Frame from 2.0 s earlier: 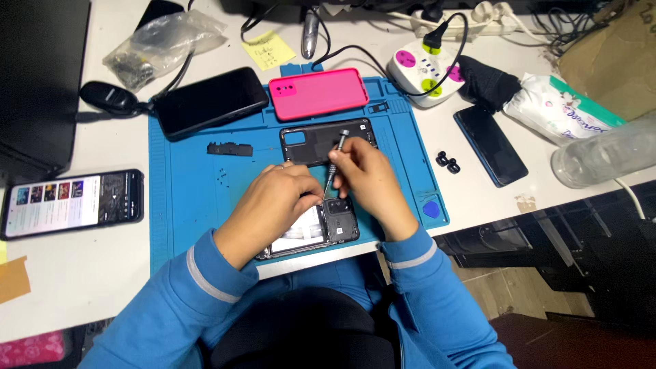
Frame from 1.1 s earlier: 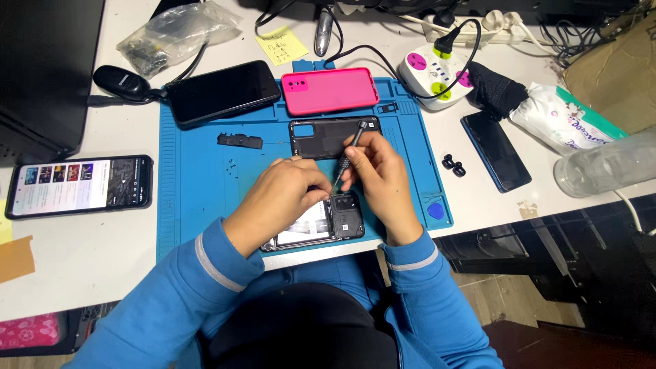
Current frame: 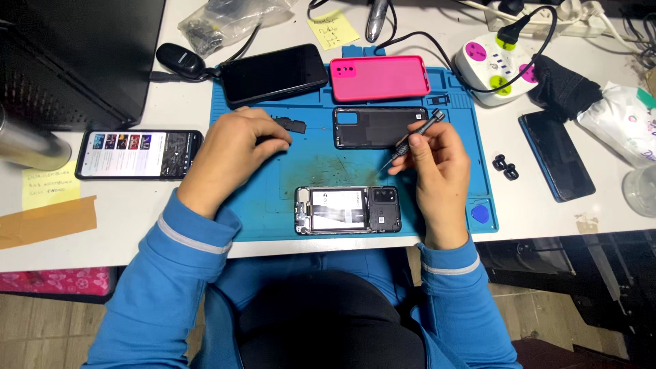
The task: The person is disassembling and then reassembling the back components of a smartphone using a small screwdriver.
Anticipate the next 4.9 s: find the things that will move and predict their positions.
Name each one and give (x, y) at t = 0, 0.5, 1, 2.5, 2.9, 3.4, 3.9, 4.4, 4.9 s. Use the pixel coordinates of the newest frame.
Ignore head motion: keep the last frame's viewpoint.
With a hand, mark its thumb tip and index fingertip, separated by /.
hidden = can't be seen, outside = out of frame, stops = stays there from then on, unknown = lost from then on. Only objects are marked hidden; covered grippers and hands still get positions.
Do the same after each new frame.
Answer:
small precision screwdriver: (412, 140) (417, 141) (421, 155) (411, 157) (416, 167) (410, 164) (410, 167) (402, 160) (409, 156)
left hand: (287, 143)/(290, 140) (273, 120)/(276, 117) (360, 239)/(361, 193) stops
right hand: (417, 136)/(411, 129) (421, 136)/(416, 130) (423, 153)/(418, 146) (412, 157)/(400, 153) (405, 165)/(394, 163) (407, 166)/(405, 159) (395, 174)/(386, 172) (401, 157)/(397, 154) (408, 151)/(397, 132)

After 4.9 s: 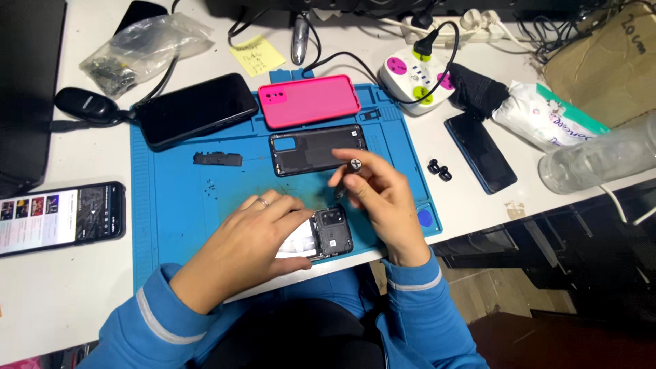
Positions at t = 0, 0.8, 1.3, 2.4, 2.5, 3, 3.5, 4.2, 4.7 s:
small precision screwdriver: (346, 177) (354, 180) (346, 176) (357, 173) (356, 173) (355, 172) (354, 170) (359, 184) (366, 177)
left hand: (310, 268)/(307, 220) (309, 266)/(309, 218) (308, 266)/(309, 219) (308, 264)/(308, 219) (308, 264)/(308, 219) (309, 265)/(309, 218) (309, 265)/(310, 218) (298, 216)/(295, 217) (203, 167)/(203, 172)
right hand: (344, 173)/(332, 156) (343, 181)/(353, 169) (344, 181)/(341, 158) (349, 174)/(349, 162) (348, 174)/(348, 162) (351, 167)/(349, 160) (350, 163)/(349, 161) (357, 183)/(357, 170) (364, 174)/(366, 165)

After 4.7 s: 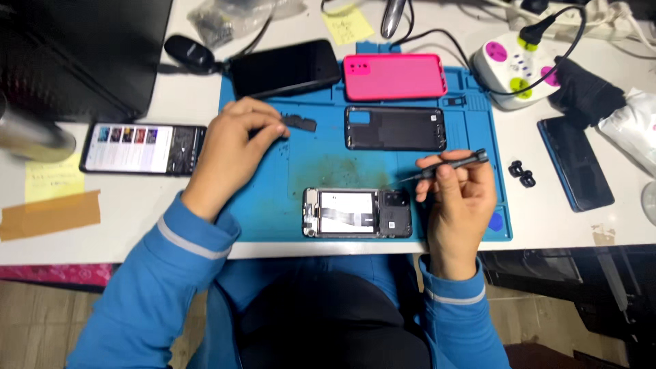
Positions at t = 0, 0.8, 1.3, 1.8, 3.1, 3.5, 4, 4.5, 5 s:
small precision screwdriver: (444, 167) (448, 169) (446, 170) (448, 170) (452, 175) (451, 172) (446, 171) (434, 177) (432, 177)
left hand: (284, 128)/(283, 133) (250, 167)/(247, 170) (276, 137)/(273, 137) (256, 174)/(252, 174) (377, 234)/(381, 193) (375, 242)/(381, 195) stops
right hand: (443, 163)/(446, 155) (450, 164)/(454, 156) (447, 165)/(449, 157) (450, 165)/(452, 157) (461, 167)/(451, 164) (454, 165)/(446, 163) (450, 165)/(441, 165) (436, 177)/(420, 171) (432, 174)/(420, 176)

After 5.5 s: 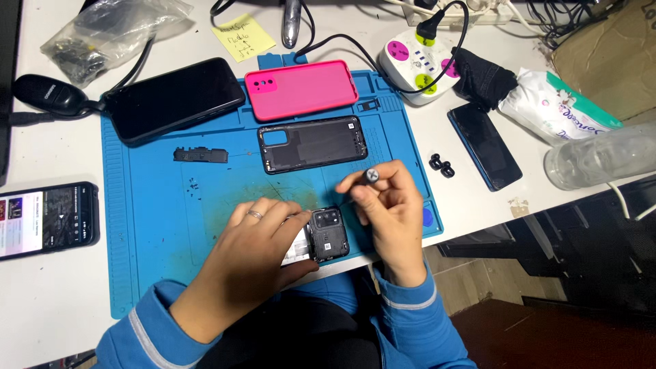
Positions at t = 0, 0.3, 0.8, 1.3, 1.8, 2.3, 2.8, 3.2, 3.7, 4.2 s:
small precision screwdriver: (360, 188) (360, 192) (364, 186) (362, 184) (360, 184) (369, 188) (378, 181) (375, 183) (371, 178) (339, 181)
left hand: (312, 268)/(310, 218) (313, 270)/(309, 219) (311, 267)/(309, 217) (310, 269)/(309, 217) (311, 268)/(309, 217) (312, 269)/(308, 218) (311, 267)/(307, 217) (312, 267)/(307, 216) (312, 270)/(307, 217) (296, 218)/(300, 213)
right hand: (354, 188)/(371, 187) (352, 194)/(347, 188) (355, 188)/(374, 188) (360, 185)/(373, 187) (366, 185)/(359, 153) (353, 194)/(352, 173) (374, 183)/(373, 170) (371, 181)/(368, 171) (371, 171)/(367, 171) (344, 179)/(338, 169)

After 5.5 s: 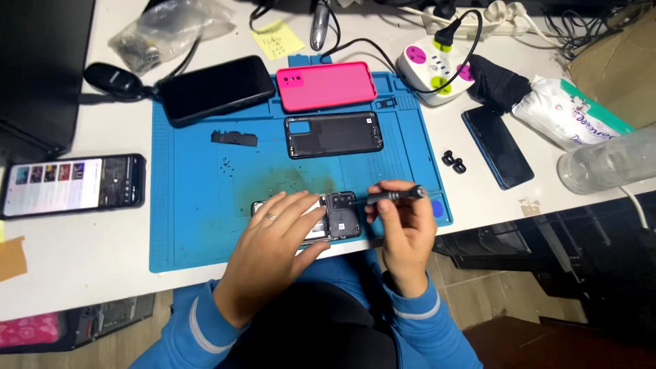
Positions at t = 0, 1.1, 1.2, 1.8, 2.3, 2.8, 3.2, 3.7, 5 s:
small precision screwdriver: (387, 196) (357, 224) (353, 227) (355, 218) (346, 232) (346, 224) (348, 224) (355, 223) (360, 226)
right hand: (385, 200)/(386, 187) (358, 224)/(349, 217) (354, 233)/(346, 222) (348, 219)/(351, 216) (340, 237)/(326, 229) (348, 225)/(344, 223) (341, 230)/(356, 222) (355, 227)/(344, 202) (353, 235)/(352, 227)

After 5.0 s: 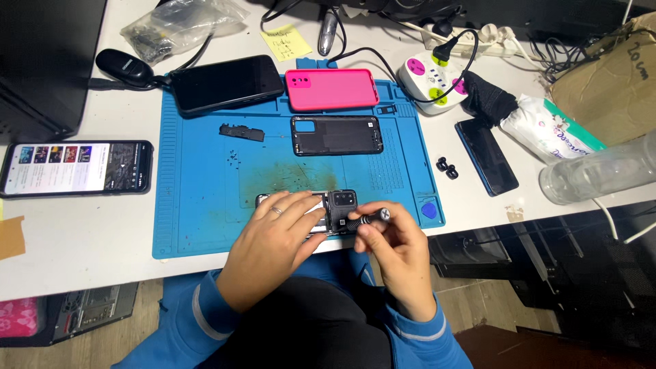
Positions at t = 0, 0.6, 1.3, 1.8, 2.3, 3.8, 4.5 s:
small precision screwdriver: (365, 219) (368, 227) (361, 273) (353, 275) (355, 273) (411, 236) (377, 213)
left hand: (324, 236)/(324, 211) (323, 236)/(325, 209) (322, 239)/(334, 227) (321, 240)/(332, 228) (320, 239)/(331, 229) (334, 243)/(339, 224) (332, 238)/(341, 223)
right hand: (358, 227)/(357, 220) (353, 231)/(365, 218) (349, 277)/(353, 264) (343, 277)/(351, 271) (346, 275)/(351, 269) (406, 237)/(408, 226) (379, 211)/(368, 208)

